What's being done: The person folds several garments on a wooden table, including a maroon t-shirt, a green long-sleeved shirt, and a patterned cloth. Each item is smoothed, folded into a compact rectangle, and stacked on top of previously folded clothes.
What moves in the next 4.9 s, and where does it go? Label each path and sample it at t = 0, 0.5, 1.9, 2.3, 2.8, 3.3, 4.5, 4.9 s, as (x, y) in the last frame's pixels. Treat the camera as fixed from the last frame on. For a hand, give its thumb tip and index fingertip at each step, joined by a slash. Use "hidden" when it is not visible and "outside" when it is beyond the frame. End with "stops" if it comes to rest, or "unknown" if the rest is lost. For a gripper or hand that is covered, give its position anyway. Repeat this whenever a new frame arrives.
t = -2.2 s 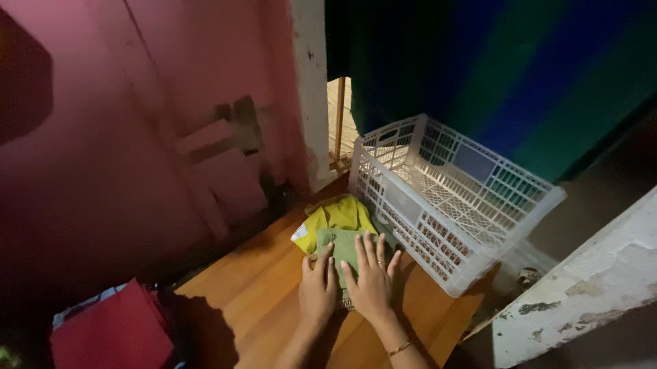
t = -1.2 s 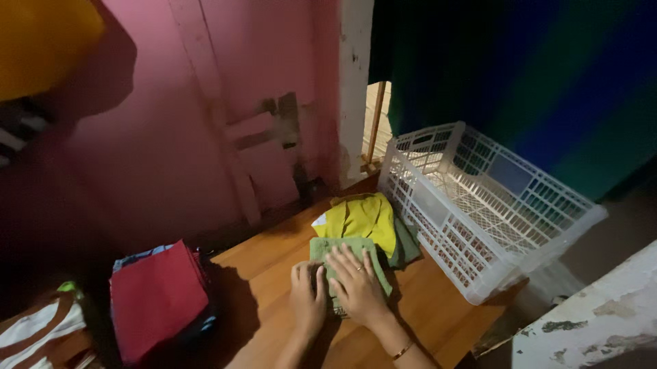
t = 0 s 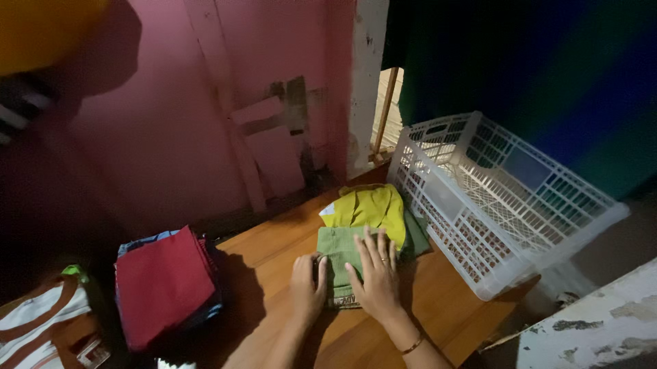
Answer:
green ribbed shirt: (347, 261) (349, 266) (343, 255) (341, 252) (344, 251) (348, 246) (345, 270) (324, 270)
left hand: (324, 261)/(319, 257) (325, 260)/(323, 258) (323, 260)/(317, 264) (332, 275)/(325, 274) (329, 273)/(325, 248) (330, 264)/(328, 246) (328, 266)/(324, 260) (311, 259)/(290, 248)
right hand: (348, 263)/(358, 236) (358, 257)/(359, 250) (332, 286)/(345, 278) (340, 271)/(344, 267) (333, 275)/(334, 250) (338, 268)/(339, 238) (352, 267)/(375, 244) (333, 276)/(358, 245)

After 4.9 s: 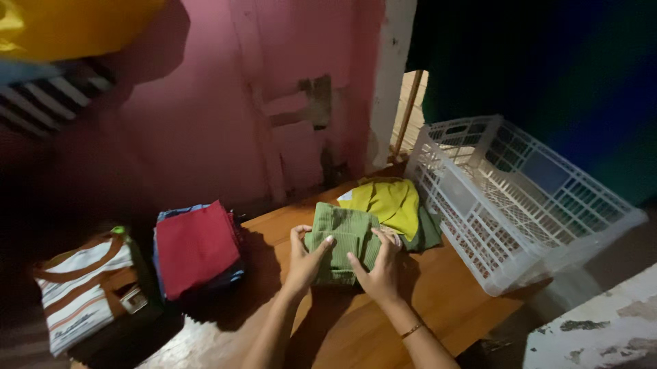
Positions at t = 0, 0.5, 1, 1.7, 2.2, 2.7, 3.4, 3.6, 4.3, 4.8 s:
green ribbed shirt: (342, 244) (297, 244) (243, 241) (237, 313) (223, 275) (188, 237) (196, 242) stops
left hand: (330, 237)/(312, 227) (275, 241)/(257, 229) (209, 255)/(186, 233) (209, 311)/(205, 260) (170, 264)/(173, 248) (134, 251)/(124, 241) (166, 247)/(155, 222) (182, 245)/(172, 222) (218, 245)/(209, 227) (335, 250)/(330, 225)
right hand: (350, 254)/(375, 227) (314, 245)/(312, 235) (244, 245)/(242, 231) (224, 309)/(207, 275) (233, 246)/(236, 228) (202, 234)/(204, 204) (186, 241)/(183, 213) (187, 242)/(183, 220) (228, 237)/(229, 202) (342, 239)/(340, 216)

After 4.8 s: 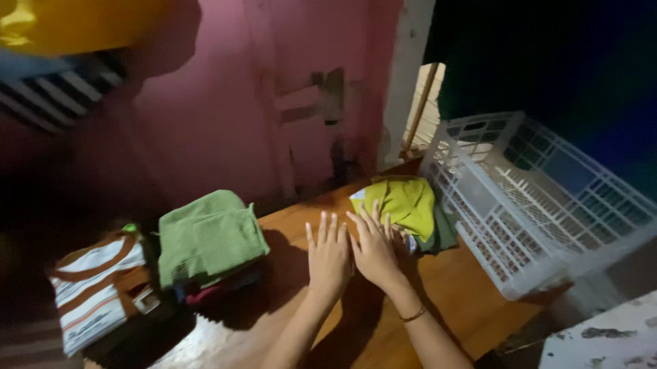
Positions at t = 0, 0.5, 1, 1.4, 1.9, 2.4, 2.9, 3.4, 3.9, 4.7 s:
patterned cloth with orange trim: (402, 240) (384, 233) (368, 240) (354, 226) (347, 235) (345, 238) (352, 224) (350, 235) (355, 255) (360, 269)
left hand: (345, 248)/(341, 221) (378, 242)/(374, 224) (371, 239)/(363, 223) (344, 222)/(346, 220) (316, 219)/(329, 224) (330, 226)/(333, 231) (321, 211)/(327, 218) (332, 226)/(325, 216) (325, 233)/(309, 223) (343, 232)/(335, 240)
right hand: (352, 236)/(351, 213) (380, 234)/(395, 222) (362, 234)/(370, 224) (352, 234)/(371, 213) (364, 241)/(392, 205) (348, 245)/(352, 238) (360, 235)/(372, 218) (364, 252)/(378, 215) (370, 238)/(380, 218) (365, 235)/(368, 236)

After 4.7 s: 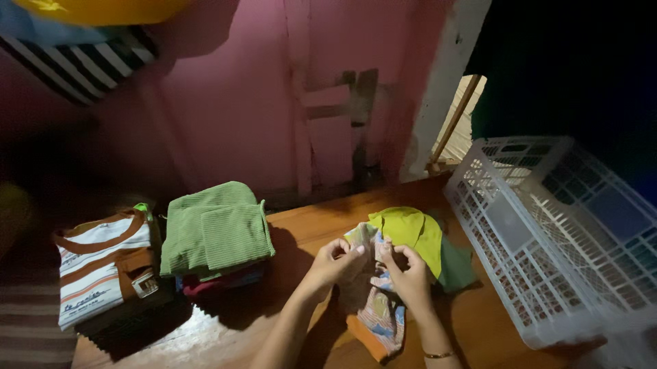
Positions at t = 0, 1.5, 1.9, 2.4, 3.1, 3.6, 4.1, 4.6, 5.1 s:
left hand: (360, 248)/(351, 255) (333, 234)/(335, 235) (330, 239)/(333, 248) (329, 238)/(328, 244) (317, 237)/(321, 241) (315, 241)/(318, 244) (310, 228)/(322, 243) (319, 239)/(322, 239) (324, 237)/(325, 238)
right hand: (383, 254)/(386, 255) (408, 242)/(405, 243) (409, 243)/(407, 245) (397, 242)/(396, 244) (403, 238)/(408, 240) (396, 243)/(386, 247) (408, 239)/(405, 241) (399, 243)/(406, 243) (385, 247)/(394, 242)

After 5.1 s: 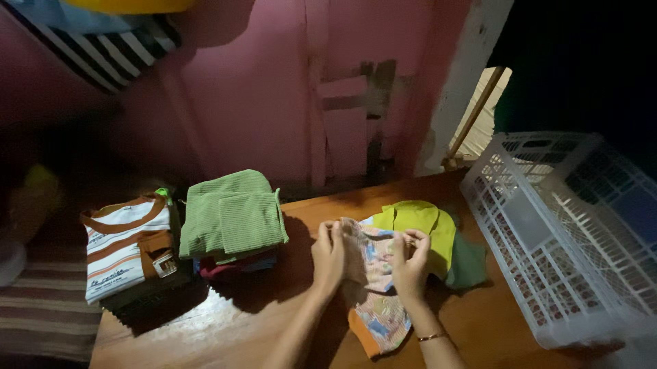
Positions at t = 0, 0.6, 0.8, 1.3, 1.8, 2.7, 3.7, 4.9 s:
patterned cloth with orange trim: (374, 282) (366, 294) (351, 302) (298, 336) (279, 346) (282, 345) (280, 353) (270, 339)
left hand: (337, 224)/(338, 225) (336, 243)/(335, 244) (321, 265)/(314, 259) (241, 298)/(237, 301) (231, 304)/(224, 308) (272, 347)/(267, 311) outside outside/(260, 364)
right hand: (397, 236)/(406, 232) (382, 241)/(383, 238) (371, 249)/(372, 250) (315, 296)/(318, 293) (288, 306)/(295, 301) (274, 350)/(268, 309) outside/(306, 368) (326, 367)/(299, 350)

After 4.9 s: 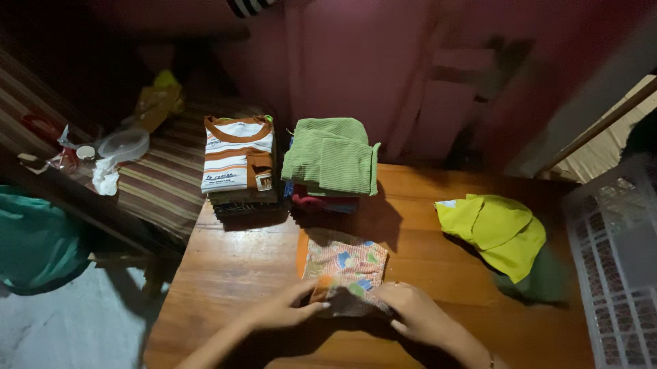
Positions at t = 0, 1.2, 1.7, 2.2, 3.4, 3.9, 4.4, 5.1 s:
patterned cloth with orange trim: (345, 277) (355, 276) (355, 273) (355, 272) (359, 273) (366, 276) (361, 276) (362, 268)
left hand: (327, 307)/(331, 294) (319, 307)/(331, 259) (327, 284)/(318, 265) (350, 275)/(356, 247) (351, 290)/(362, 256) (330, 276)/(345, 280) (337, 259)/(319, 268) (334, 252)/(339, 247)
right hand: (390, 318)/(370, 295) (382, 269)/(379, 258) (391, 259)/(393, 250) (355, 286)/(361, 247) (359, 286)/(366, 249) (371, 287)/(376, 280) (383, 273)/(402, 264) (388, 267)/(392, 257)

